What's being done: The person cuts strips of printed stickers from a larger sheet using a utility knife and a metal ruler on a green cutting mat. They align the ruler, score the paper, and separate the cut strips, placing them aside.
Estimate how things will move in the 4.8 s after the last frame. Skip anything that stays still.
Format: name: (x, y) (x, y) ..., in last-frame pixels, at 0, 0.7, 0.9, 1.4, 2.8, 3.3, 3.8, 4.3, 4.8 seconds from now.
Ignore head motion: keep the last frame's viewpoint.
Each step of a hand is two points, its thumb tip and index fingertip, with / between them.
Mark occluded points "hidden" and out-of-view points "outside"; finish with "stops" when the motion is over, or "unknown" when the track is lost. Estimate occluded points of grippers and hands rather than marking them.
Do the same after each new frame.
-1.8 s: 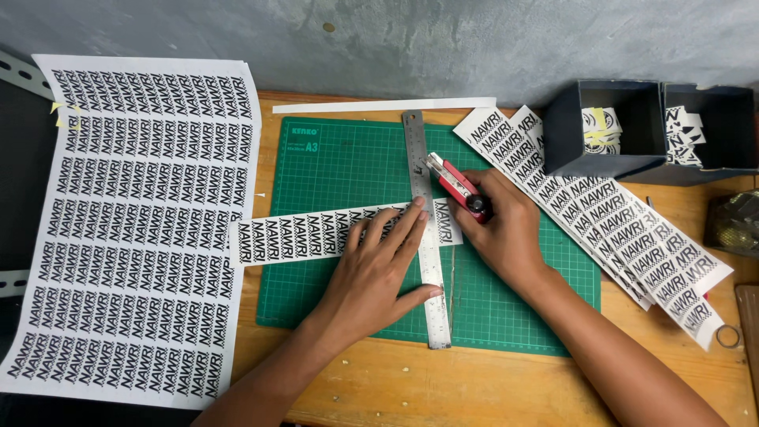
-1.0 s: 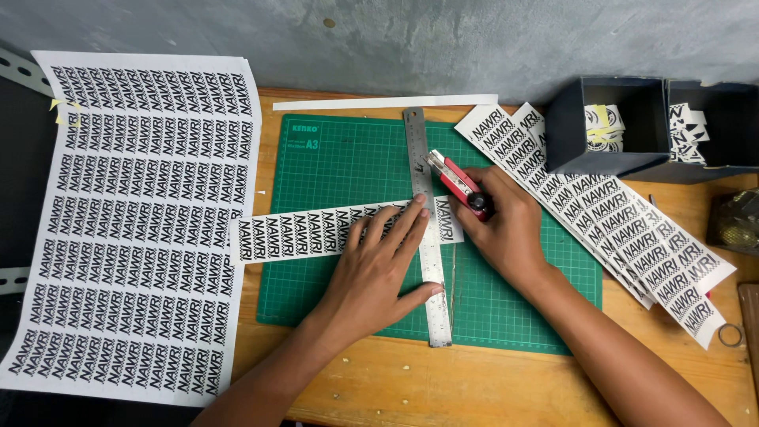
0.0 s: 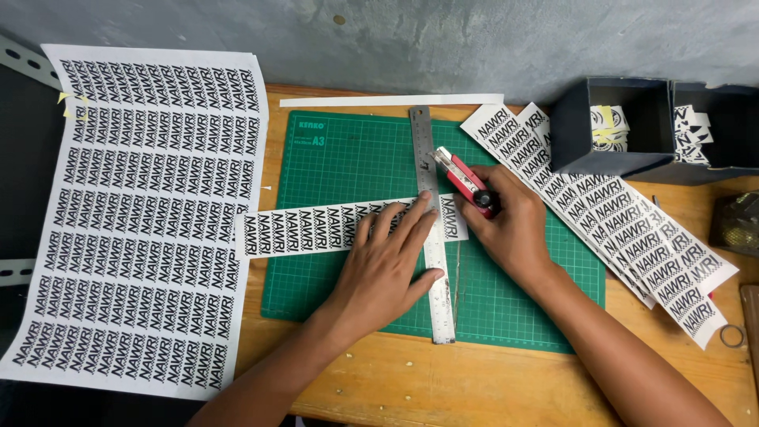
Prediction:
red utility knife: (466, 181) (504, 159) (500, 162) (466, 230) (451, 249) (480, 291) (491, 203) (496, 214) (503, 232)
metal ruler: (433, 224) (433, 226) (432, 227) (431, 231) (426, 235) stops
left hand: (442, 271)/(434, 211) (439, 273)/(433, 218) (438, 270)/(432, 219) (439, 274)/(433, 222) (435, 278)/(431, 227) stops
right hand: (460, 199)/(471, 182) (477, 178)/(488, 159) (475, 183)/(484, 158) (469, 250)/(464, 204) (461, 277)/(452, 222) (482, 312)/(471, 260) (487, 217)/(483, 182) (476, 206)/(456, 169) (476, 204)/(466, 196)

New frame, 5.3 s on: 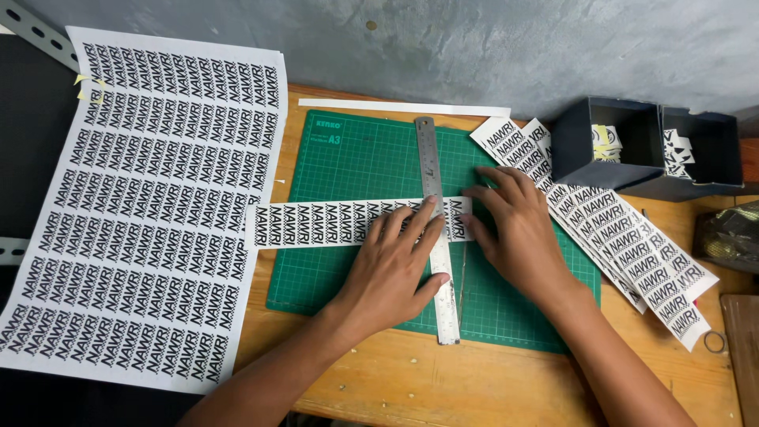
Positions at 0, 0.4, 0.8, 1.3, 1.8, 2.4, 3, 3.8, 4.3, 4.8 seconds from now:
metal ruler: (438, 230) (438, 230) (438, 229) (438, 225) (438, 225) (438, 225) (438, 225) (437, 228) (463, 212) (474, 200)
strip of printed stickers: (363, 222) (363, 222) (363, 222) (363, 222) (363, 222) (363, 222) (363, 222) (363, 222) (363, 222) (353, 200)
small single NAWRI sticker: (460, 219) (461, 220) (470, 216) (474, 260) (472, 270) (460, 222) (471, 237) (435, 218) (426, 217) (420, 231)
left hand: (444, 277)/(442, 220) (445, 277)/(442, 220) (455, 267)/(447, 212) (461, 285)/(449, 284) (454, 298)/(446, 293) (429, 240)/(430, 240) (462, 270)/(455, 273) (424, 227)/(409, 199) (415, 229)/(404, 198) (412, 239)/(414, 218)
right hand: (467, 215)/(466, 193) (467, 202)/(468, 196) (474, 200)/(485, 158) (486, 233)/(485, 189) (489, 245)/(492, 193) (487, 211)/(498, 169) (484, 210)/(497, 167) (428, 254)/(437, 220) (484, 237)/(480, 191) (493, 225)/(484, 181)

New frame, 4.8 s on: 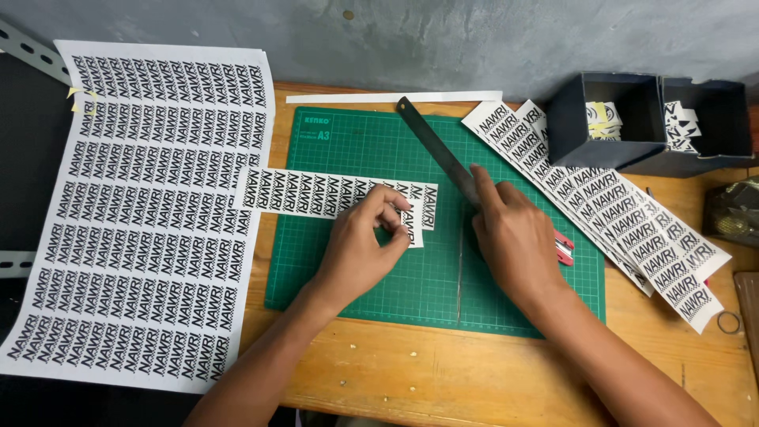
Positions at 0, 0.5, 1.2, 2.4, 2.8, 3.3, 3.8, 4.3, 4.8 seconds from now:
metal ruler: (467, 189) (462, 218) (457, 251) (430, 269) (431, 270) (429, 269) (429, 269) (432, 269) (437, 268)
strip of printed stickers: (340, 196) (342, 187) (313, 168) stops
small single NAWRI sticker: (412, 223) (432, 230) (431, 239) (431, 239) (433, 249) (423, 209) (437, 244) (437, 224) (442, 221)
left hand: (404, 232)/(404, 210) (427, 242)/(430, 232) (398, 213)/(379, 163) (438, 281)/(417, 206) (439, 282)/(419, 205) (411, 222)/(402, 223) (428, 238)/(422, 219) (429, 270)/(400, 196) (438, 274)/(424, 193)
right hand: (489, 213)/(476, 168) (475, 231)/(457, 183) (471, 267)/(451, 225) (452, 231)/(442, 208) (438, 235)/(429, 193) (449, 212)/(436, 189) (448, 241)/(444, 242) (454, 228)/(450, 215) (458, 225)/(448, 194)

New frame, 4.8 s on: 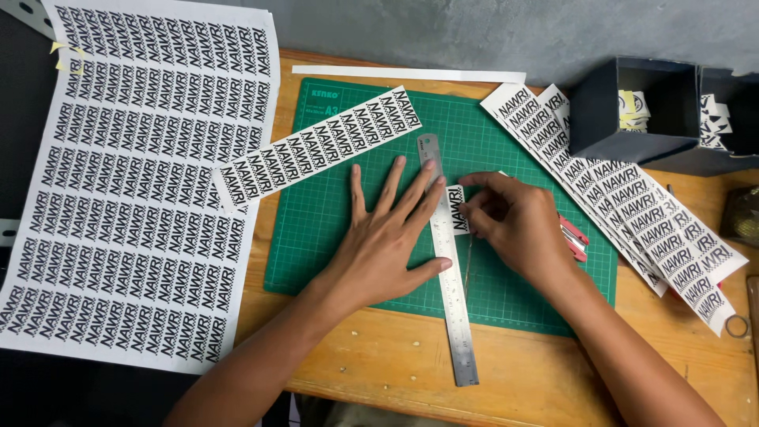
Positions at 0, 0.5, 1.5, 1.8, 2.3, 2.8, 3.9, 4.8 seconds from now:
red utility knife: (568, 235) (568, 235) (488, 170) stops
right hand: (471, 215)/(463, 181) (467, 209)/(465, 176) (467, 185)/(497, 162) (466, 187)/(495, 162) (466, 187)/(495, 164) (467, 187)/(494, 164) (467, 186)/(494, 165) (472, 181)/(494, 167)

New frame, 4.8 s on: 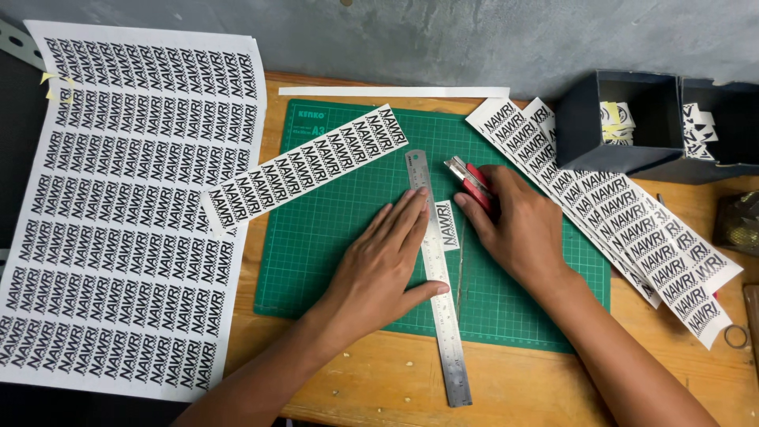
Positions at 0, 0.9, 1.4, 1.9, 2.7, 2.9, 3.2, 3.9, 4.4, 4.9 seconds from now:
red utility knife: (473, 185) (471, 184) (471, 184) (471, 185) (474, 187) (493, 176) (501, 171) (504, 171) (502, 171) (482, 208)
right hand: (459, 196)/(481, 181) (451, 205)/(478, 178) (450, 204)/(478, 177) (450, 205)/(478, 177) (458, 199)/(480, 179) (475, 187)/(489, 182) (483, 177)/(494, 185) (484, 176)/(490, 180) (483, 176)/(489, 182) (482, 226)/(476, 198)

